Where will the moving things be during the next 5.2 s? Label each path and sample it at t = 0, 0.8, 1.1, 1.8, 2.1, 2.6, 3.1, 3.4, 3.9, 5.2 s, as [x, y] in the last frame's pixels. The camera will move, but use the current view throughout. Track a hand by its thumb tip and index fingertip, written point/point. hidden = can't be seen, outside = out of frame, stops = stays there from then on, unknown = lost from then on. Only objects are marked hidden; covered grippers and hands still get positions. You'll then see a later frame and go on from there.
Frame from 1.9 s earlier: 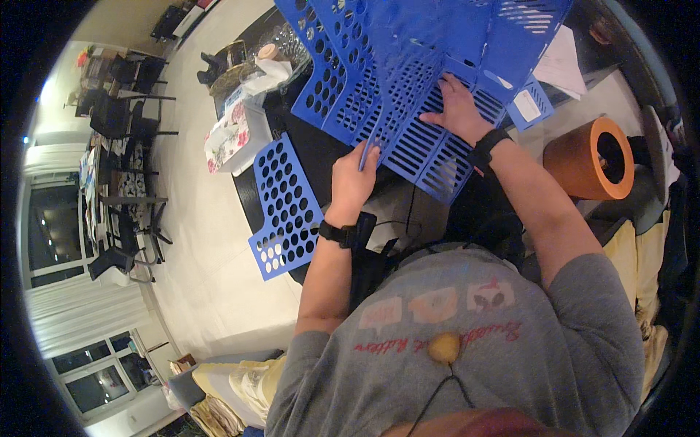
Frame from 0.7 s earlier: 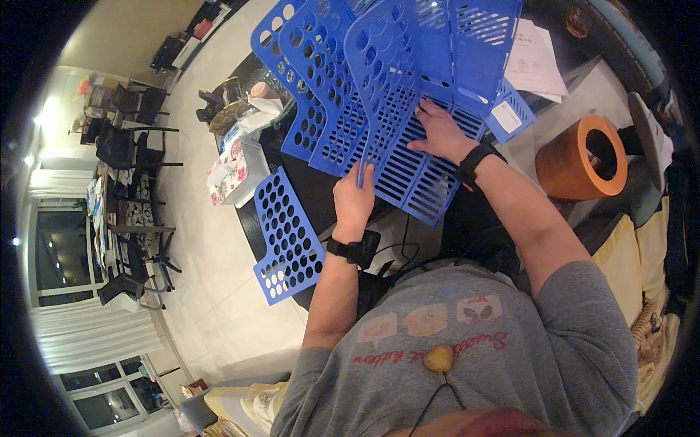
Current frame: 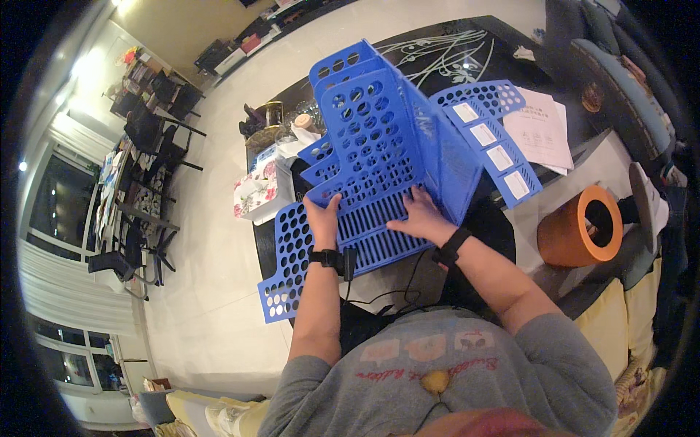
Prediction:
blue plastic file rack with dividers: [383, 158] [427, 159] [417, 157] [388, 159] [395, 149] [390, 144] [398, 145] [403, 144] stops
blue slotted back panel: [437, 142] [491, 166] [495, 158] [432, 160] [429, 160] [413, 176] [413, 176] [415, 173] [415, 172] [416, 186]
left hand: [339, 196]/[311, 190] [385, 223]/[377, 196] [345, 186]/[329, 173] [342, 192]/[324, 176] [338, 157]/[333, 126] [420, 65]/[423, 54] [425, 69]/[425, 65] [432, 69]/[428, 67] [436, 70]/[433, 69] [462, 79]/[453, 75]
right hand: [389, 226]/[408, 195] [409, 262]/[408, 227] [430, 251]/[409, 227] [393, 311]/[374, 288] [481, 67]/[472, 51] [447, 73]/[434, 63] [465, 84]/[454, 73] [465, 85]/[455, 75] [463, 83]/[457, 74] [474, 79]/[468, 69]

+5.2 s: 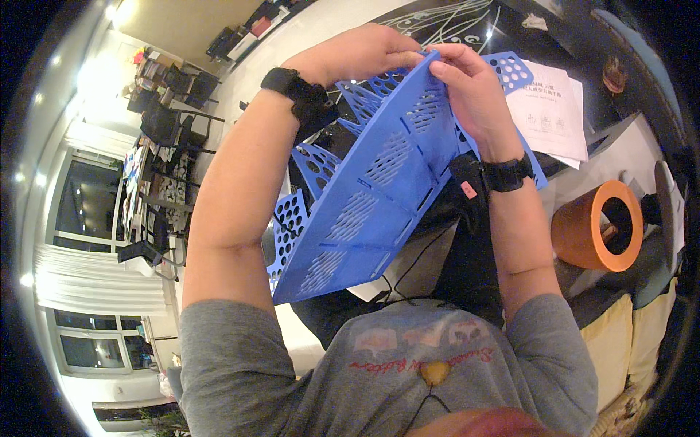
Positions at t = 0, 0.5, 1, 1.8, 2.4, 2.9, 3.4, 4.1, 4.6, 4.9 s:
blue plastic file rack with dividers: [361, 153] [349, 146] [351, 146] [360, 155] [394, 173] [400, 176] [386, 176] [376, 135] [385, 149] [385, 142]
blue slotted back panel: [377, 191] [368, 177] [364, 188] [373, 203] [422, 236] [441, 252] [423, 260] [395, 208] [407, 209] [405, 204]
left hand: [422, 65]/[419, 60] [385, 61]/[385, 57] [406, 53]/[396, 57] [258, 179]/[261, 168] [383, 215]/[367, 193] [376, 207]/[357, 183] [288, 180]/[268, 171] [277, 157]/[273, 151] [348, 199]/[337, 189] [393, 205]/[383, 185]
right hand: [435, 64]/[429, 51] [451, 79]/[445, 53] [426, 92]/[425, 78] [458, 91]/[450, 83] [523, 69]/[491, 73] [552, 80]/[514, 109] [529, 116]/[493, 112] [490, 182]/[486, 177] [495, 192]/[493, 175] [484, 195]/[482, 182]

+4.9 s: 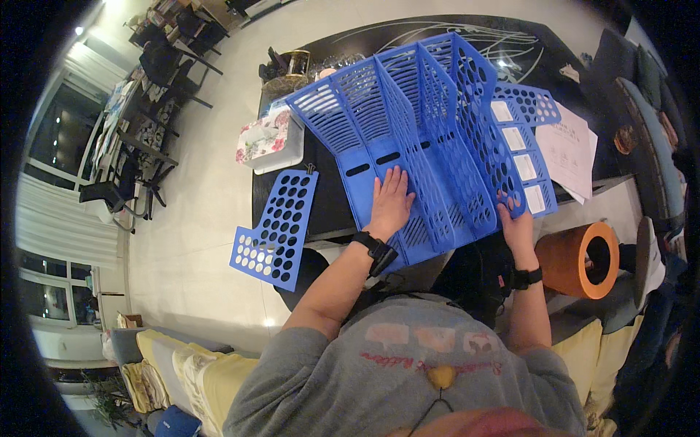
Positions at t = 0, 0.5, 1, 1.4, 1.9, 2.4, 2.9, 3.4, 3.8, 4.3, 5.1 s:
blue plastic file rack with dividers: [416, 131] [419, 130] [416, 129] [416, 143] [421, 151] [424, 156] [418, 138] [416, 137] [419, 125] [428, 132] [426, 128]
blue slotted back panel: [418, 197] [415, 194] [416, 196] [415, 197] [415, 197] [416, 199] [419, 193] [418, 194] [421, 191] [437, 206] [444, 208]
left hand: [409, 195]/[403, 172] [399, 182]/[396, 159] [402, 182]/[399, 159] [414, 214]/[411, 188] [411, 228]/[412, 203] [415, 232]/[417, 205] [423, 253]/[423, 208] [423, 251]/[423, 207] [422, 235]/[417, 191] [422, 166]/[411, 143] [424, 162]/[408, 144]
right hand: [501, 206]/[501, 194] [501, 203]/[499, 195] [503, 203]/[501, 196] [503, 205]/[509, 198] [450, 260]/[454, 248] [440, 228]/[447, 224] [438, 231]/[444, 232] [443, 230]/[447, 231] [449, 225]/[449, 218] [461, 230]/[460, 224] [493, 161]/[490, 145]

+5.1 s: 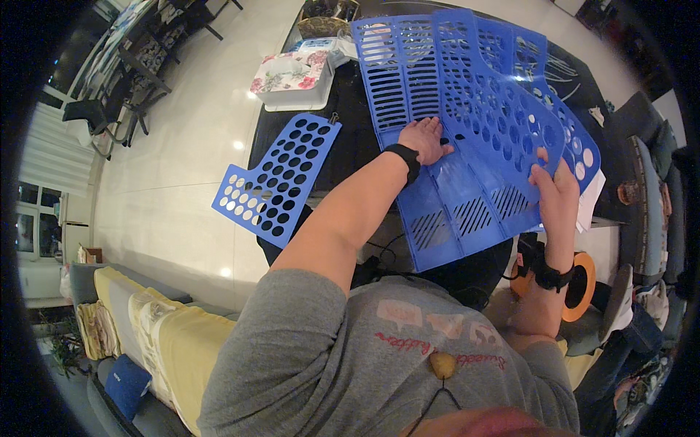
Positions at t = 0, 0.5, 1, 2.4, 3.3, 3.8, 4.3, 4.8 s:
blue plastic file rack with dividers: [470, 115] [498, 139] [511, 156] [523, 154] [502, 151] [489, 165] [490, 155] [488, 149]
blue slotted back panel: [465, 197] [556, 194] [574, 187] [573, 189] [564, 182] [557, 174] [555, 171] [555, 166]
left hand: [451, 146]/[437, 124] [470, 176]/[460, 163] [439, 156]/[439, 143] [521, 141]/[519, 139] [386, 270]/[390, 162] [128, 365]/[79, 283] [186, 313]/[144, 225] [174, 199]/[108, 68]
right hand: [536, 169]/[536, 154] [595, 141]/[590, 129] [603, 214]/[606, 156] [599, 214]/[594, 172] [615, 201]/[609, 172] [620, 198]/[620, 171] [619, 204]/[613, 171] [608, 217]/[601, 178]

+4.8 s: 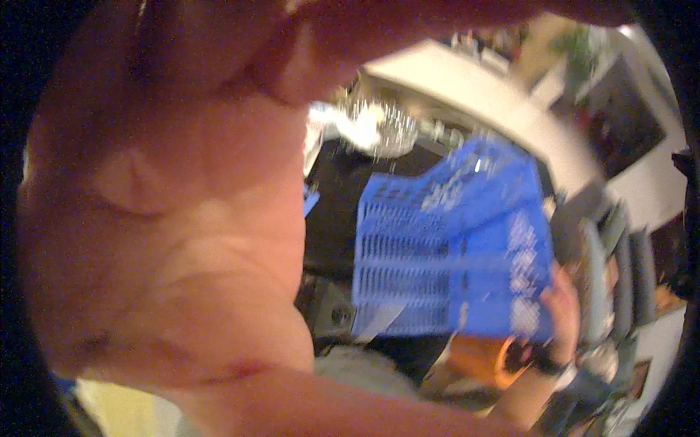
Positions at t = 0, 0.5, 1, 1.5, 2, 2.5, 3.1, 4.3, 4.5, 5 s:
blue plastic file rack with dividers: [448, 240] [455, 245] [459, 241] [433, 208] [408, 212] [468, 184] [456, 187] [420, 197] [430, 189] [428, 196]
blue slotted back panel: [503, 257] [512, 261] [509, 266] [423, 261] [393, 263] [446, 234] [414, 240] [388, 241] stops
left hand: [301, 268]/[236, 97] [388, 328]/[313, 163] [360, 275]/[346, 252] [377, 150]/[391, 127] [366, 131]/[380, 120] [410, 103]/[441, 95] [450, 77]/[481, 74] [427, 304]/[431, 290] [426, 303]/[432, 290] [397, 307]/[398, 305]
right hand: [545, 295]/[543, 265] [548, 285]/[544, 258] [556, 295]/[554, 271] [443, 312]/[444, 302] [440, 302]/[438, 301] [471, 280]/[477, 273] [455, 285]/[455, 276] [473, 278]/[469, 271] [507, 270]/[499, 263] [460, 289]/[460, 281]

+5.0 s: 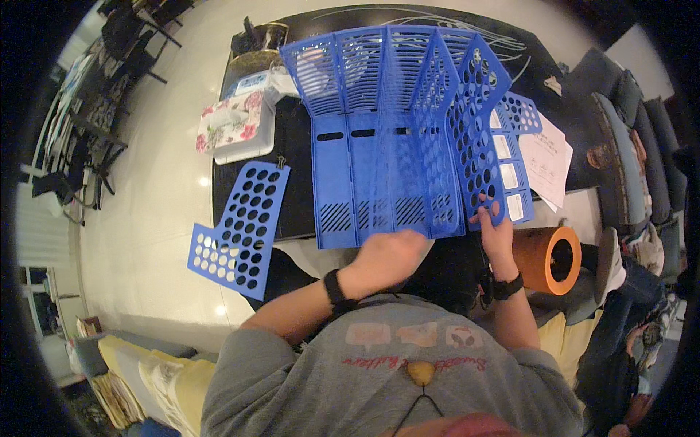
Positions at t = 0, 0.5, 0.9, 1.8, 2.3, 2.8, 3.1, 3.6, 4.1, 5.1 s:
blue plastic file rack with dividers: [410, 115] [405, 130] [400, 120] [383, 109] [392, 119] [391, 116] [391, 118] [394, 99] [390, 82] [394, 94]
blue slotted back panel: [385, 180] [388, 181] [385, 178] [379, 171] [377, 176] [380, 178] [379, 178] [378, 177] [376, 173] [385, 220]
left hand: [414, 254]/[414, 252] [382, 254]/[385, 230] [386, 249]/[384, 226] [360, 203]/[368, 183] [373, 189]/[374, 169] [423, 239]/[425, 218] [418, 235]/[419, 211] [417, 234]/[421, 211] [415, 229]/[420, 213] [417, 266]/[415, 256]
right hand: [481, 209]/[479, 199] [468, 217]/[468, 209] [475, 186]/[474, 182] [418, 206]/[430, 198] [428, 205]/[434, 206] [428, 204]/[433, 202] [429, 202]/[434, 202] [425, 174]/[431, 172] [419, 167]/[423, 164] [426, 180]/[430, 180]

